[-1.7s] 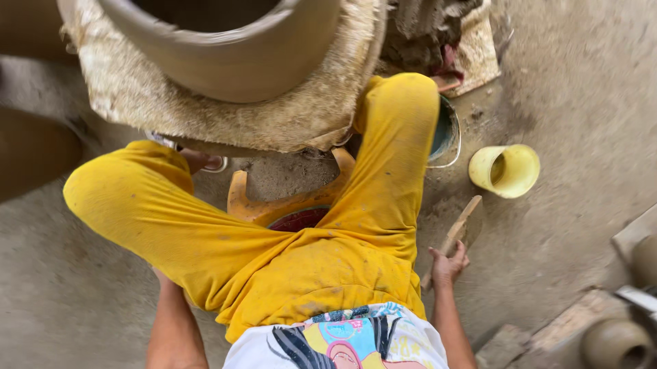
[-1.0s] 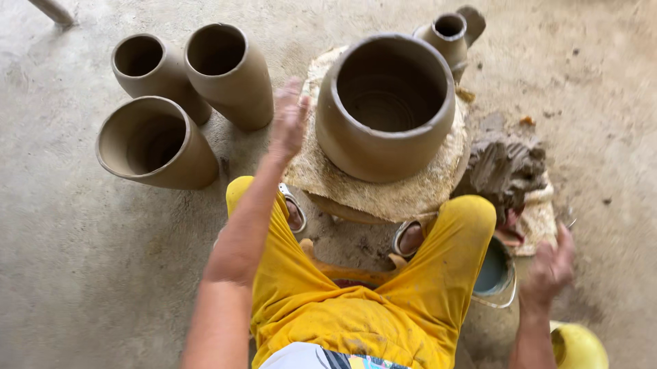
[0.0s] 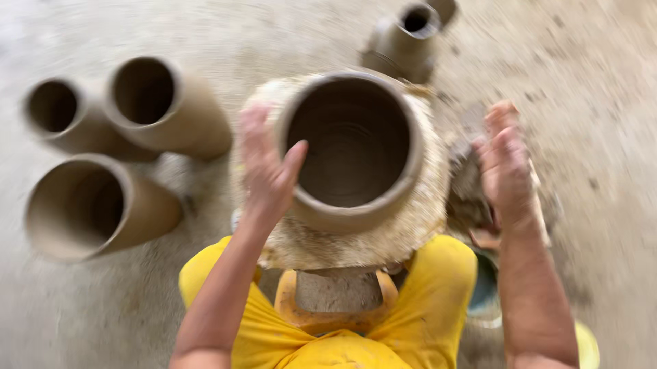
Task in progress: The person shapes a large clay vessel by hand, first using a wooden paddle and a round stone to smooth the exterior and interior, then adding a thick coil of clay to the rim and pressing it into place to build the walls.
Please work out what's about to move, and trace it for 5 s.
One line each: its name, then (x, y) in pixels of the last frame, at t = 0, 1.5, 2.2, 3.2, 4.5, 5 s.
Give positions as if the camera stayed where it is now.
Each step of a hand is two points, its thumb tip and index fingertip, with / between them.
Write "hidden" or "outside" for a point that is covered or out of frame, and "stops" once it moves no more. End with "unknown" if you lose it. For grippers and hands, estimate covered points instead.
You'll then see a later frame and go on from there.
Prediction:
large wide clay vessel: (349, 152) (330, 151) stops
thick clay coil: hidden hidden (449, 217) (464, 229) (439, 239) (432, 249)
left hand: (300, 153)/(273, 121) (443, 232)/(448, 226) (442, 190)/(441, 193) (444, 201)/(476, 209) (430, 221)/(445, 228) (424, 235)/(444, 238)
right hand: (501, 137)/(504, 111) (482, 199)/(492, 202) (492, 199)/(488, 200) (451, 215)/(457, 208) (427, 180)/(456, 152) (440, 194)/(441, 200)

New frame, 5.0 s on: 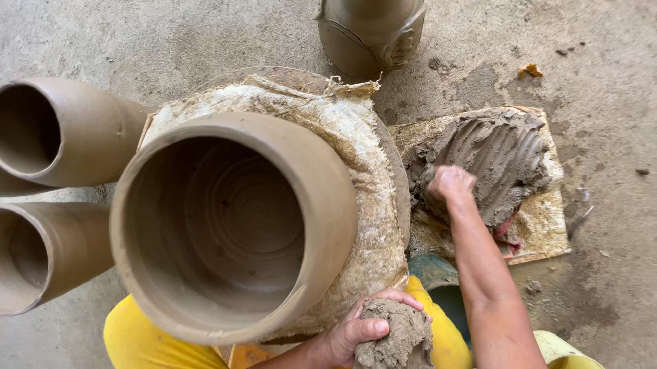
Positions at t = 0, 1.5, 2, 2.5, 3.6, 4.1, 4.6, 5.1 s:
thick clay coil: (394, 335) outside outside outside outside outside outside outside
left hand: (380, 326)/(415, 306) outside outside outside outside/(398, 340) outside outside outside
right hand: (439, 187)/(440, 192) outside outside outside outside outside/(422, 322) outside outside/(374, 315)

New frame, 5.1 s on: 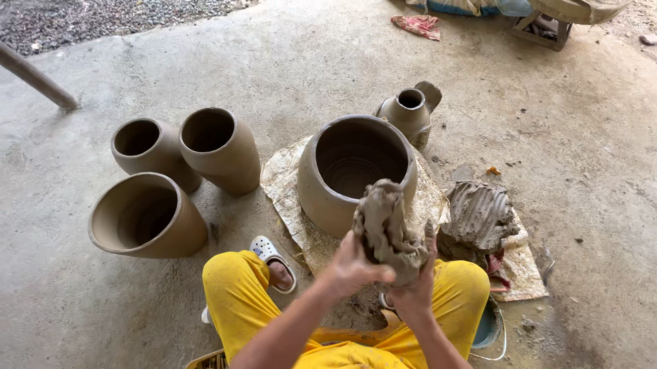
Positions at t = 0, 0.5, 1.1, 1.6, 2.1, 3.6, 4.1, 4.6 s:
thick clay coil: (388, 234) (374, 250) (375, 246) (384, 223) (382, 234) (323, 198) (330, 208) (378, 264)
left hand: (398, 274)/(380, 201) (389, 267)/(380, 227) (397, 274)/(383, 236) (403, 284)/(367, 206) (398, 278)/(383, 224) (363, 249)/(351, 230) (363, 253)/(334, 222) (381, 314)/(371, 265)
right hand: (386, 281)/(421, 230) (393, 308)/(406, 227) (362, 295)/(407, 245) (372, 273)/(408, 232) (385, 306)/(397, 237) (364, 338)/(365, 302) (335, 359)/(331, 345) (380, 290)/(405, 192)

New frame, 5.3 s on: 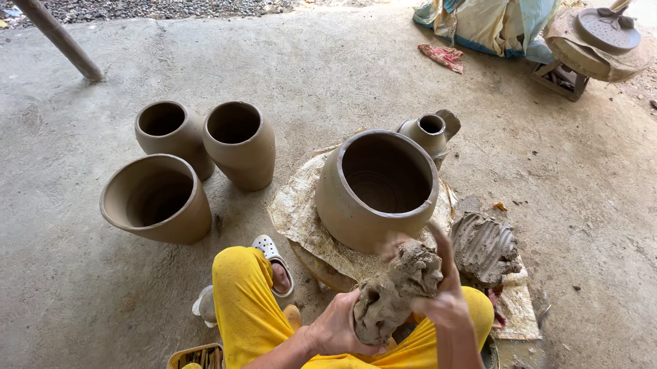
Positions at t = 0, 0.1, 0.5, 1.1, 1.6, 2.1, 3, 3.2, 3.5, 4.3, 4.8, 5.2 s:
thick clay coil: (396, 291) (400, 294) (415, 289) (442, 265) (449, 254) (438, 241) (443, 262) (448, 258) (453, 259) (428, 262) (453, 255) (455, 255)
left hand: (381, 350)/(383, 296) (380, 352)/(383, 298) (391, 354)/(398, 313) (405, 333)/(415, 286) (407, 323)/(403, 245) (400, 314)/(383, 216) (394, 329)/(417, 254) (399, 327)/(413, 256) (405, 338)/(422, 282) (410, 321)/(418, 225) (403, 336)/(428, 268) (405, 338)/(424, 288)
right hand: (415, 305)/(425, 231) (424, 301)/(426, 228) (449, 304)/(434, 244) (459, 278)/(456, 225) (440, 268)/(457, 236) (423, 251)/(456, 219) (445, 276)/(445, 224) (451, 275)/(451, 227) (474, 281)/(474, 213) (438, 280)/(436, 210) (464, 263)/(471, 193) (470, 254)/(481, 188)

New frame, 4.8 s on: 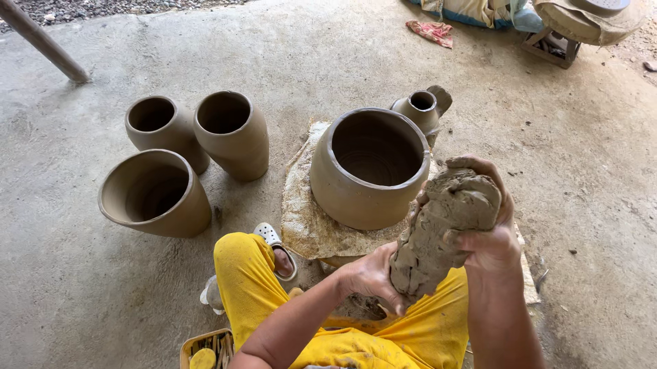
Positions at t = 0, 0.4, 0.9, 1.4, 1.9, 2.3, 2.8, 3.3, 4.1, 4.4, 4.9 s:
thick clay coil: (443, 232) (446, 231) (441, 217) (424, 229) (429, 229) (435, 221) (443, 210) (507, 191) (481, 195) stops
left hand: (400, 315)/(422, 247) (403, 316)/(419, 267) (401, 297)/(408, 252) (392, 290)/(352, 205) (411, 295)/(418, 189) (406, 302)/(418, 200) (404, 301)/(423, 231) (389, 270)/(398, 191) (371, 214)/(393, 178) (375, 208)/(391, 171) (372, 209)/(370, 187)
right hand: (453, 237)/(456, 168) (458, 228)/(466, 162) (456, 220)/(487, 132) (412, 224)/(433, 184) (427, 232)/(436, 181) (439, 219)/(449, 166) (458, 190)/(472, 152) (566, 165)/(587, 155) (544, 188)/(569, 189) stops

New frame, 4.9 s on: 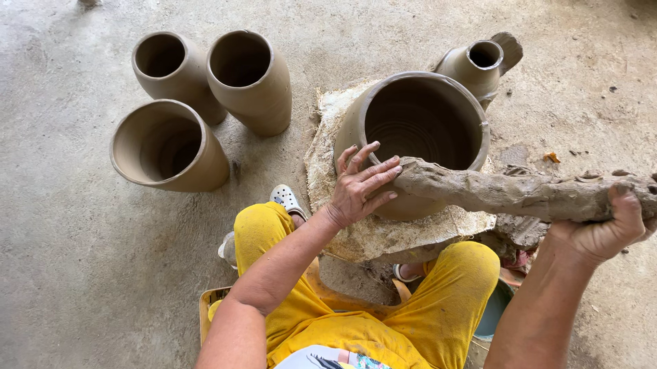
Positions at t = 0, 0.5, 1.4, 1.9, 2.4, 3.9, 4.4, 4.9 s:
large wide clay vessel: (413, 141) (411, 142) (405, 149) (405, 148) (401, 148) (408, 139) (405, 146) (404, 145)
thick clay coil: (526, 192) (527, 178) (526, 155) (531, 150) (525, 160) (474, 173) (470, 176) (472, 166)
left hand: (395, 194)/(396, 169) (390, 201)/(439, 131) (412, 208)/(455, 132) (423, 207)/(469, 132) (415, 206)/(452, 147) (397, 203)/(462, 133) (407, 210)/(463, 137) (427, 208)/(469, 124)
right hand: (609, 194)/(647, 191) (614, 171)/(625, 174) (591, 128)/(637, 113) (590, 119)/(640, 103) (584, 135)/(617, 133) (533, 160)/(550, 160) (529, 158)/(558, 157) (530, 141)/(547, 142)

